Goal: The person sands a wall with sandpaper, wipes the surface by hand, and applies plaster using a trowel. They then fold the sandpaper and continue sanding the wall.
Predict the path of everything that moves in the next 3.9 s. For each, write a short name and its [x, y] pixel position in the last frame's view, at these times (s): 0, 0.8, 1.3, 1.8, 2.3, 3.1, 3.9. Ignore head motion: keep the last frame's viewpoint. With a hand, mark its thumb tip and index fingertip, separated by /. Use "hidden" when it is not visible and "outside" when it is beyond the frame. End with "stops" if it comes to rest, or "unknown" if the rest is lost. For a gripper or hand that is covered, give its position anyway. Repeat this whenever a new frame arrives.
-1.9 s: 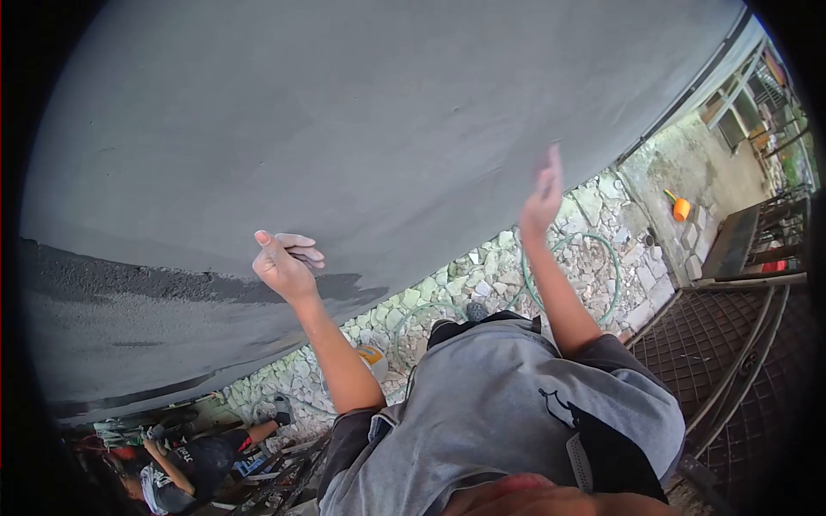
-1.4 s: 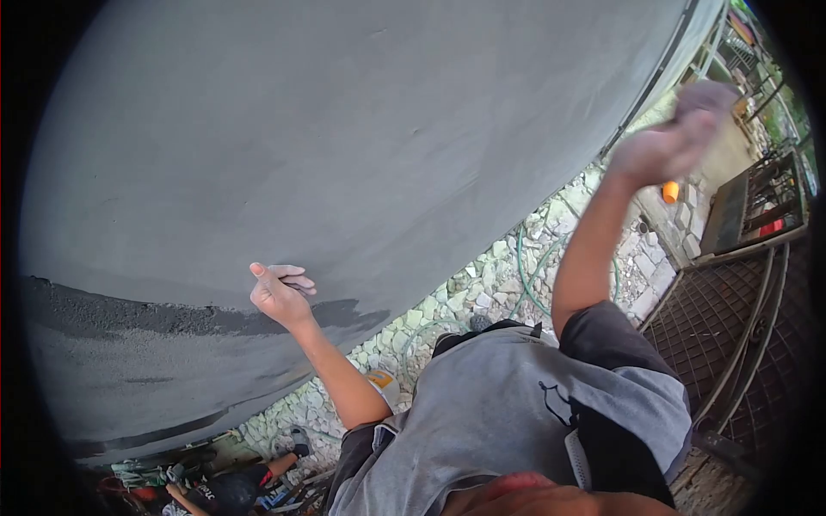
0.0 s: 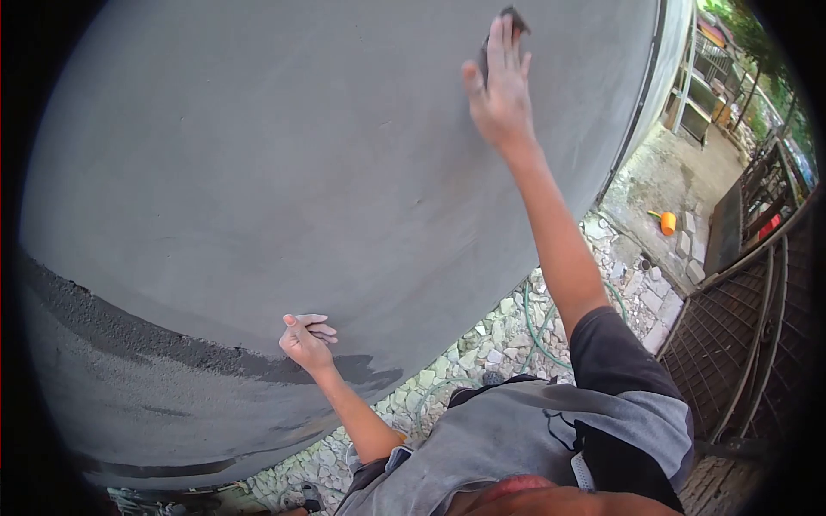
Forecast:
folded piece of sandpaper: [508, 28] [387, 139] [373, 125] [373, 26] [451, 70] [450, 223] [549, 373]
left hand: [284, 317]/[322, 320] [276, 327]/[323, 316] [278, 327]/[324, 317] [280, 322]/[324, 316] [378, 365]/[392, 369] [233, 487]/[216, 479] [129, 372]/[98, 379]
right hand: [456, 76]/[500, 28] [354, 228]/[371, 138] [337, 219]/[356, 125] [333, 114]/[362, 30] [417, 113]/[445, 60] [457, 234]/[452, 221] [542, 378]/[539, 381]

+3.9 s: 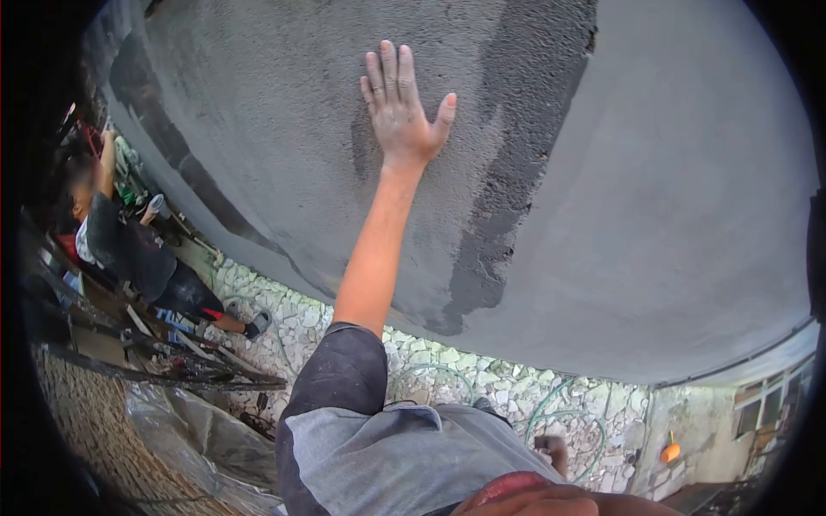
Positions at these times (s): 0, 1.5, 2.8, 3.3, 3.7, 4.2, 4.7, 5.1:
folded piece of sandpaper: [547, 444] [552, 432] [548, 433] [542, 436] [573, 409] [742, 223] [746, 212] [704, 238]
right hand: [540, 442]/[536, 442] [553, 428]/[546, 428] [547, 428]/[541, 427] [544, 432]/[541, 435] [582, 406]/[577, 408] [731, 241]/[737, 226] [714, 214]/[741, 203] [670, 241]/[703, 227]

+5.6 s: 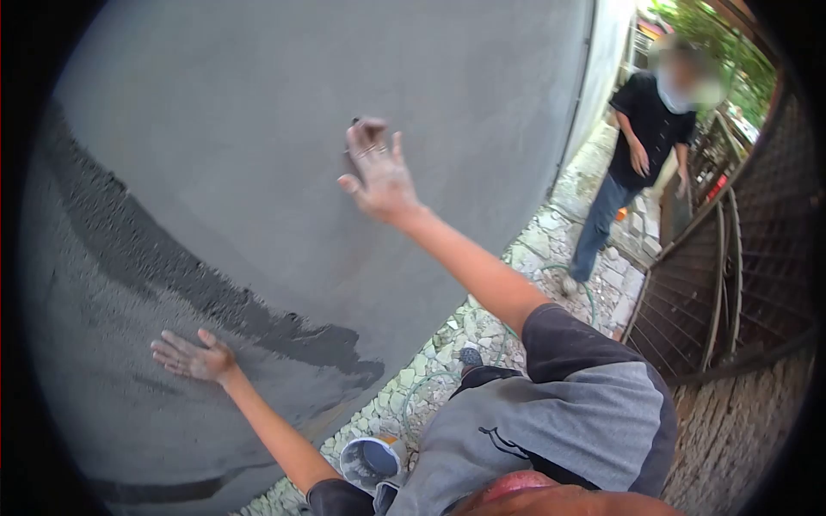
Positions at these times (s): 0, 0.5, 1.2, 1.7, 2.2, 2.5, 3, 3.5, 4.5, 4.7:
folded piece of sandpaper: [368, 132] [355, 147] [372, 130] [408, 95] [431, 95] [442, 97] [457, 99] [459, 100] [467, 107] [465, 109]
left hand: [199, 331]/[162, 331] [198, 330]/[162, 332] [200, 334]/[162, 332] [205, 393]/[180, 329] [253, 320]/[272, 275] [278, 313]/[319, 264] [305, 236]/[346, 232] [466, 242]/[459, 223] [531, 266]/[526, 278] [533, 274]/[525, 278]
right hand: [339, 177]/[356, 125] [329, 186]/[346, 133] [350, 170]/[365, 124] [392, 122]/[406, 81] [423, 128]/[425, 92] unknown

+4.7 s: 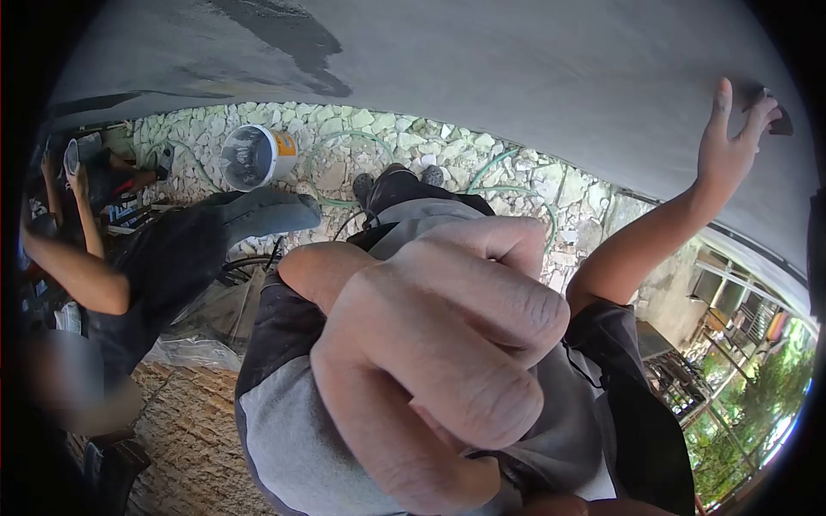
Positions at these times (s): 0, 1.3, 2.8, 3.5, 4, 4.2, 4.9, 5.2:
folded piece of sandpaper: [772, 114] [708, 71] [729, 90] hidden [748, 90] hidden [700, 70] [581, 73]
left hand: [492, 485]/[483, 462] outside outside outside outside unknown
right hand: [719, 77]/[769, 95] [650, 51]/[715, 69] [689, 62]/[737, 89] unknown

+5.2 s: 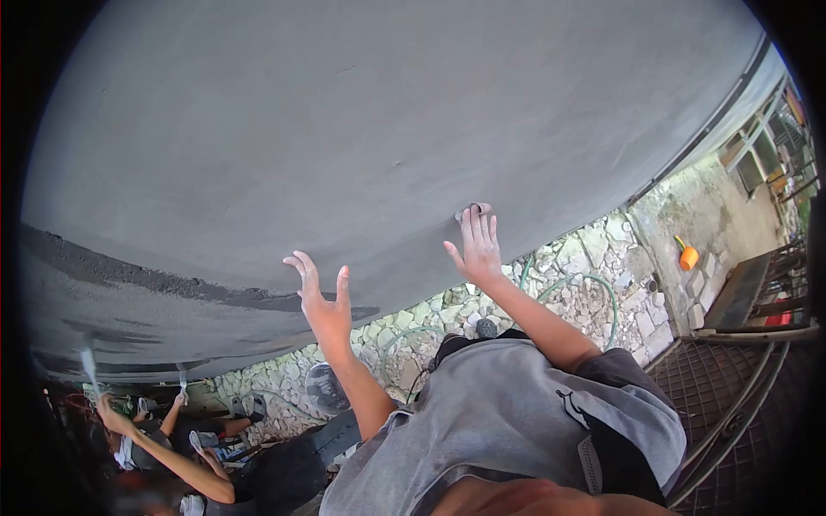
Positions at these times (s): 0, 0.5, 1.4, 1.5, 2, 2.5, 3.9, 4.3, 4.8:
folded piece of sandpaper: [475, 212] [472, 218] [449, 284] [448, 286] [455, 288] [450, 297] [705, 181] [473, 276] [456, 295]
left hand: [345, 268]/[298, 248] [413, 284]/[369, 259] [451, 289]/[444, 275] [455, 290]/[449, 275] [441, 292]/[433, 283] [434, 298]/[428, 281] [427, 278]/[428, 272] [438, 280]/[439, 274] [468, 305]/[453, 288]
right hand: [449, 243]/[470, 208] [465, 234]/[464, 225] [467, 274]/[463, 272] [465, 282]/[461, 278] [471, 284]/[478, 279] [472, 297]/[466, 289] [688, 225]/[700, 232] [475, 275]/[473, 274] [470, 297]/[469, 290]

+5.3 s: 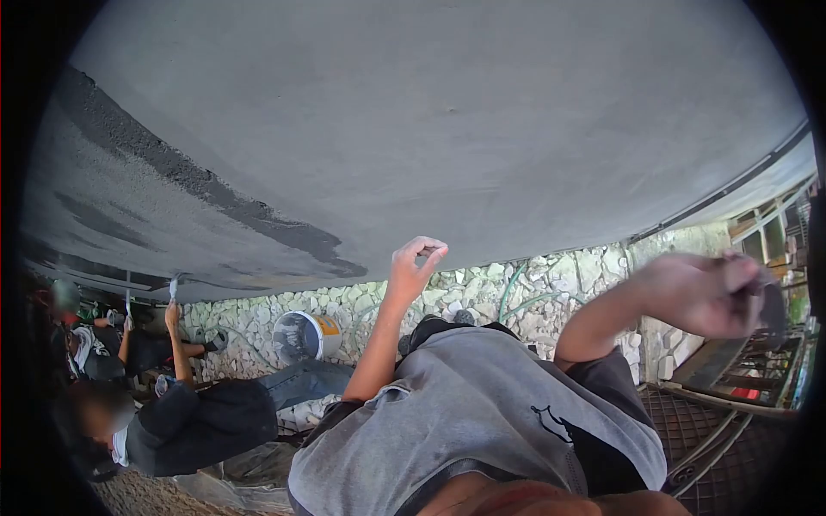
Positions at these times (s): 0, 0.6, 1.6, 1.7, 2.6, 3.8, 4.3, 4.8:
folded piece of sandpaper: [767, 307] [478, 140] [793, 273] [492, 35] [388, 241] [782, 332] [604, 136] [476, 278]
left hand: [445, 251]/[442, 248] [446, 294]/[436, 279] [432, 295]/[421, 278] [438, 295]/[428, 278] [465, 295]/[453, 274] [444, 288]/[434, 268] stops
right hand: [643, 206]/[645, 204] [517, 182]/[521, 175] [712, 195]/[728, 181] [538, 170]/[540, 155] [407, 231]/[407, 231] [751, 239]/[760, 247] [619, 181]/[624, 178] [477, 277]/[478, 277]

